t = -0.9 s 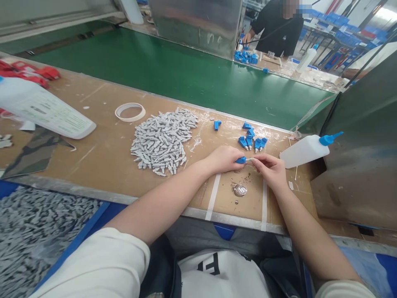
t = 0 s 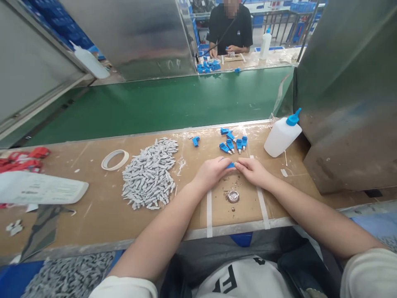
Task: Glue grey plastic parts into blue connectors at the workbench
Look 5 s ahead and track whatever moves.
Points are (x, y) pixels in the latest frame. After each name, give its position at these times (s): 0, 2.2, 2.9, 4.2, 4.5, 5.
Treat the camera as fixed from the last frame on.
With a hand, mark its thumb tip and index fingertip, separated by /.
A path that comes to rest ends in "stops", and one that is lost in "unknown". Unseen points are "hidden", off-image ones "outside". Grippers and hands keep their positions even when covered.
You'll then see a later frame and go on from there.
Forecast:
blue plastic connector: (196, 142) hidden (224, 157) (226, 160) (226, 163) (227, 165)
small grey plastic part: hidden hidden (238, 190) (230, 197) (233, 180) (232, 163)
right hand: (234, 164)/(244, 171) (170, 156)/(168, 153) (242, 191)/(240, 187) (231, 198)/(235, 199) (234, 182)/(240, 183) (232, 164)/(235, 163)

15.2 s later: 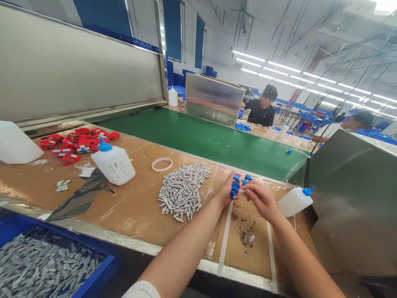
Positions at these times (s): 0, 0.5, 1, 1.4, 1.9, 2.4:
bunch of blue connectors: (234, 188) (239, 192) (241, 193) (243, 190) (247, 195) (248, 199)
small grey plastic part: (242, 190) (261, 218) (250, 233) (250, 233) (273, 206) (266, 202)
left hand: (234, 169)/(242, 177) (244, 175)/(248, 186) (252, 185)/(251, 184) (254, 188)/(250, 186) (258, 200)/(256, 195) (259, 205)/(258, 201)
right hand: (246, 191)/(239, 190) (263, 218)/(260, 217) (259, 237)/(251, 238) (261, 239)/(249, 241) (275, 202)/(272, 202) (269, 205)/(264, 204)

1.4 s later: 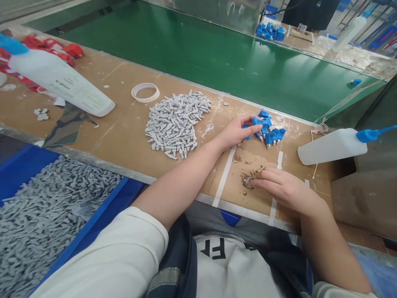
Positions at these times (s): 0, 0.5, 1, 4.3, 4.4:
bunch of blue connectors: (251, 129) (254, 137) (255, 141) hidden (254, 128)
small grey plastic part: (249, 180) (291, 154) (282, 148) hidden hidden
left hand: (266, 127)/(262, 126) (270, 144)/(269, 138) (269, 150)/(269, 145) unknown
right hand: (263, 188)/(247, 187) (297, 149)/(292, 148) (285, 152)/(278, 150) (278, 139)/(271, 136) (281, 141)/(271, 137)

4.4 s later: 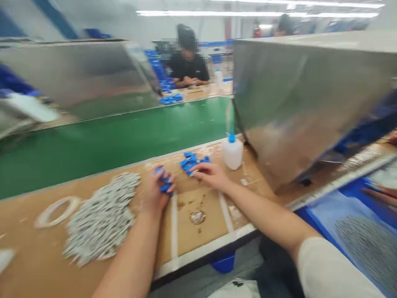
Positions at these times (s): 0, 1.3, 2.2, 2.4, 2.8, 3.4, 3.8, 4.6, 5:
bunch of blue connectors: (164, 181) (171, 179) (182, 185) (184, 186) (178, 186) hidden hidden hidden hidden
small grey plastic part: (192, 174) (184, 222) (191, 176) (191, 179) (190, 182) (189, 185) (188, 184) (189, 184) (188, 181)
left hand: (163, 170)/(162, 171) (175, 176)/(179, 178) (191, 186)/(192, 180) (192, 187)/(192, 181) (184, 184)/(185, 187) (178, 176)/(182, 188) (175, 175)/(181, 186) (177, 175)/(183, 185) (176, 174)/(183, 182)
right hand: (186, 177)/(186, 175) (189, 222)/(186, 228) (193, 175)/(192, 176) (191, 176)/(191, 177) (192, 182)/(198, 186) (191, 185)/(197, 192) (187, 184)/(193, 193) stops

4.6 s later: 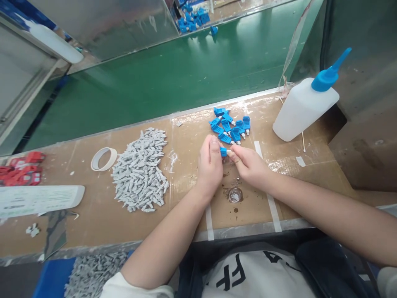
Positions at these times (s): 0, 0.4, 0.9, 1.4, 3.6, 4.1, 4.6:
bunch of blue connectors: hidden hidden (216, 146) (163, 147) hidden (187, 137) hidden
blue plastic connector: (223, 152) (223, 149) (224, 142) (247, 116) hidden hidden hidden
small grey plastic part: (230, 153) (228, 149) (234, 144) (249, 126) hidden hidden hidden
small grey plastic part: hidden hidden hidden hidden (159, 150) (192, 151) (234, 148)
left hand: (215, 139)/(221, 152) (214, 138)/(221, 149) (225, 147)/(224, 137) (136, 134)/(143, 131) (206, 119)/(204, 124) (199, 125)/(203, 133) unknown
right hand: (227, 153)/(234, 163) (228, 151)/(233, 161) (231, 143)/(238, 156) (249, 122)/(247, 131) (165, 152)/(168, 154) (189, 162)/(193, 152) (230, 162)/(229, 147)

